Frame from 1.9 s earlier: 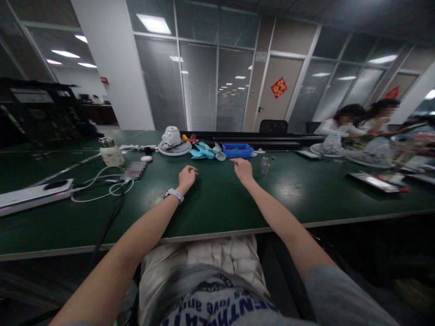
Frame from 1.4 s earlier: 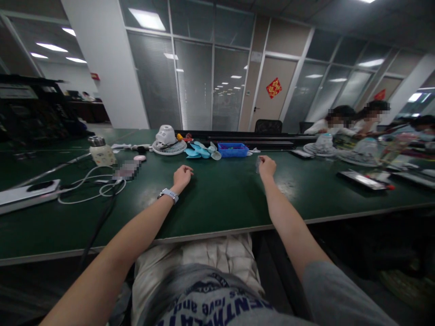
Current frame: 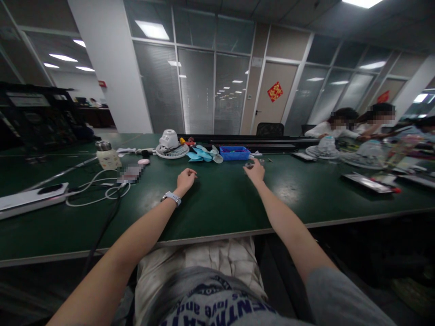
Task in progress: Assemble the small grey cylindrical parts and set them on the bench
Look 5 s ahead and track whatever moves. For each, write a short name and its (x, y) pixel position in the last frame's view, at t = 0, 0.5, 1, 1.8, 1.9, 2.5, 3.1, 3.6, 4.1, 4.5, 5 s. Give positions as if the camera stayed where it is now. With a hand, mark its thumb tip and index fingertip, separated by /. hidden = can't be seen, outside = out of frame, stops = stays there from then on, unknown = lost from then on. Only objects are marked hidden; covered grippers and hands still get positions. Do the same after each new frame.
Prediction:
small grey cylinder: (249, 165) (208, 175) (207, 176) (258, 168) (259, 168) (259, 171) (259, 171) (259, 171) (259, 171) (261, 166) (231, 167)
tiny dark metal insert: hidden hidden hidden hidden hidden (197, 185) (254, 159) hidden hidden hidden hidden
left hand: (193, 175)/(196, 174) (206, 172)/(204, 168) (201, 166)/(197, 162) (196, 174)/(199, 173) (194, 174)/(198, 172) (189, 176)/(193, 172) (192, 175)/(195, 172) (192, 175)/(195, 173) (186, 165)/(195, 174) (184, 169)/(196, 173) (185, 167)/(187, 166)
right hand: (245, 167)/(250, 159) (204, 179)/(204, 166) (202, 181)/(204, 166) (257, 170)/(263, 162) (257, 171)/(263, 164) (198, 188)/(192, 183) (255, 163)/(250, 159) (261, 163)/(257, 160) (262, 165)/(258, 162) (256, 167)/(263, 162) (227, 170)/(230, 161)

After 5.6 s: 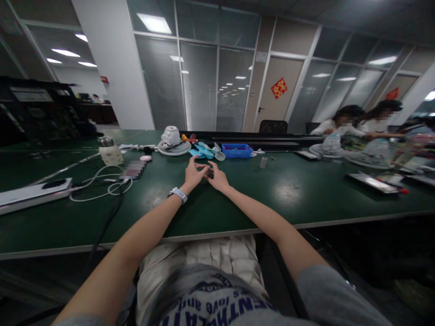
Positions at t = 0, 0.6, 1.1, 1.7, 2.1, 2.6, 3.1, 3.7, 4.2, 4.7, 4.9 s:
small grey cylinder: (210, 173) (209, 172) (257, 165) (262, 169) (262, 169) (262, 169) (262, 169) (264, 164) (229, 165) (211, 173) (210, 174)
tiny dark metal insert: hidden hidden hidden hidden (200, 180) (259, 156) hidden hidden hidden hidden hidden
left hand: (208, 168)/(200, 156) (201, 170)/(193, 161) (203, 173)/(195, 164) (193, 170)/(190, 165) (194, 171)/(191, 166) (194, 172)/(191, 167) (194, 171)/(191, 167) (195, 172)/(192, 167) (200, 169)/(195, 164) (207, 169)/(202, 162) (207, 169)/(203, 162)
right hand: (205, 176)/(208, 161) (204, 176)/(207, 162) (255, 166)/(262, 158) (224, 170)/(221, 160) (203, 181)/(198, 179) (261, 159)/(258, 156) (267, 161)/(264, 158) (260, 166)/(266, 160) (223, 168)/(228, 158) (206, 178)/(207, 164) (206, 179)/(207, 163)

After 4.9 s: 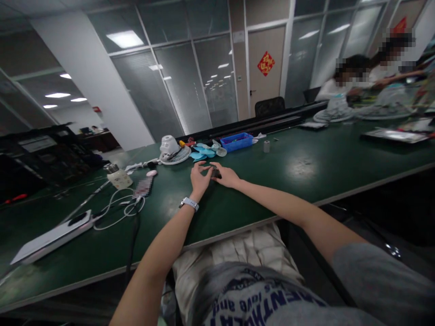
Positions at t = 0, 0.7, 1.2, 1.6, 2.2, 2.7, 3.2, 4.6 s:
small grey cylinder: (215, 174) (215, 172) (251, 151) (258, 152) (267, 153) (267, 153) hidden (266, 151)
tiny dark metal insert: hidden hidden hidden (206, 180) (206, 180) (207, 180) (258, 141) hidden
left hand: (211, 169)/(206, 163) (205, 170)/(199, 166) (207, 176)/(204, 173) (197, 172)/(194, 171) stops
right hand: (213, 179)/(210, 163) (213, 179)/(212, 162) (248, 155)/(253, 143) (263, 155)/(271, 144) (206, 183)/(201, 180) (209, 180)/(206, 179) (260, 146)/(255, 140) (263, 148)/(264, 143)

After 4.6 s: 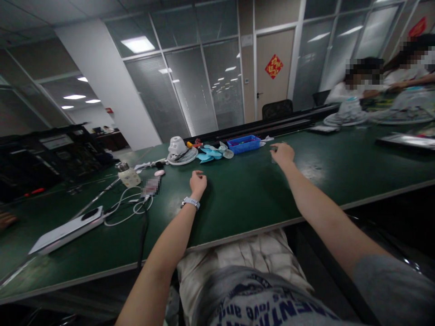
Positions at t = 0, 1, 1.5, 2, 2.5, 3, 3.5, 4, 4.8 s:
small grey cylinder: (274, 154) (220, 174) (220, 174) (219, 174) (220, 173) (268, 154) stops
tiny dark metal insert: hidden hidden hidden hidden hidden (214, 180) (214, 180) (213, 183) (270, 147)
left hand: (204, 176)/(202, 173) (214, 170)/(213, 169) (217, 170)/(217, 170) (210, 167)/(210, 167) unknown
right hand: (271, 151)/(272, 146) (216, 180)/(216, 165) (217, 180)/(216, 166) (216, 181)/(215, 167) (217, 179)/(218, 164) (265, 159)/(271, 149) (236, 166)/(233, 156) (216, 186)/(211, 182) (274, 150)/(269, 147)

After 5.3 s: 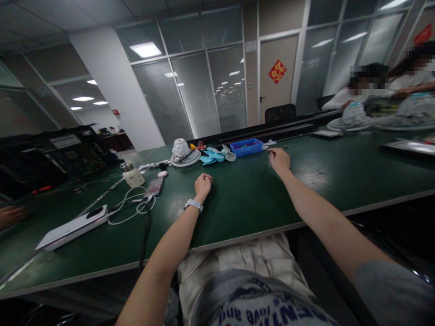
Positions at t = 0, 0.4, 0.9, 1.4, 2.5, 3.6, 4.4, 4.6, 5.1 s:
small grey cylinder: (270, 160) (270, 160) (259, 160) (222, 177) (222, 177) (271, 161) stops
tiny dark metal insert: hidden hidden hidden hidden hidden (214, 182) (229, 168) (260, 152) (267, 151)
left hand: (206, 178)/(211, 179) (206, 178)/(211, 178) (206, 179)/(212, 178) (219, 173)/(219, 172) (208, 175)/(205, 173) (203, 177)/(207, 177) stops
right hand: (273, 153)/(268, 150) (272, 154)/(271, 151) (254, 164)/(260, 154) (217, 183)/(217, 174) (217, 181)/(219, 173) (230, 172)/(228, 162) (236, 170)/(229, 168) (262, 154)/(257, 151) (271, 153)/(266, 151)

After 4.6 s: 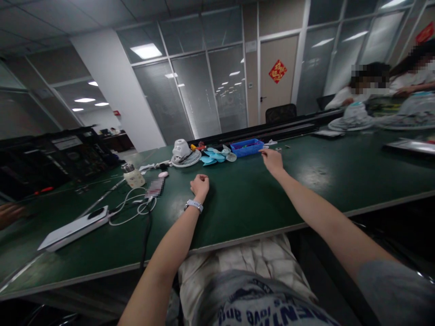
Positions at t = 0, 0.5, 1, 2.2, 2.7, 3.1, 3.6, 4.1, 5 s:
small grey cylinder: (272, 161) (272, 161) (273, 157) (223, 179) (222, 179) (221, 179) (247, 162) (267, 161) (268, 163)
tiny dark metal insert: (261, 152) (268, 151) hidden hidden hidden hidden hidden hidden (212, 187)
left hand: (205, 179)/(207, 178) (207, 180)/(207, 178) (208, 180)/(208, 178) (220, 173)/(219, 173) (219, 171)/(219, 173) (212, 175)/(211, 177) (214, 180)/(213, 181) unknown
right hand: (263, 155)/(257, 152) (272, 153)/(267, 151) (269, 157)/(270, 151) (218, 185)/(217, 177) (218, 186)/(217, 177) (217, 184)/(217, 176) (241, 165)/(244, 161) (263, 162)/(272, 156) (216, 186)/(210, 184)

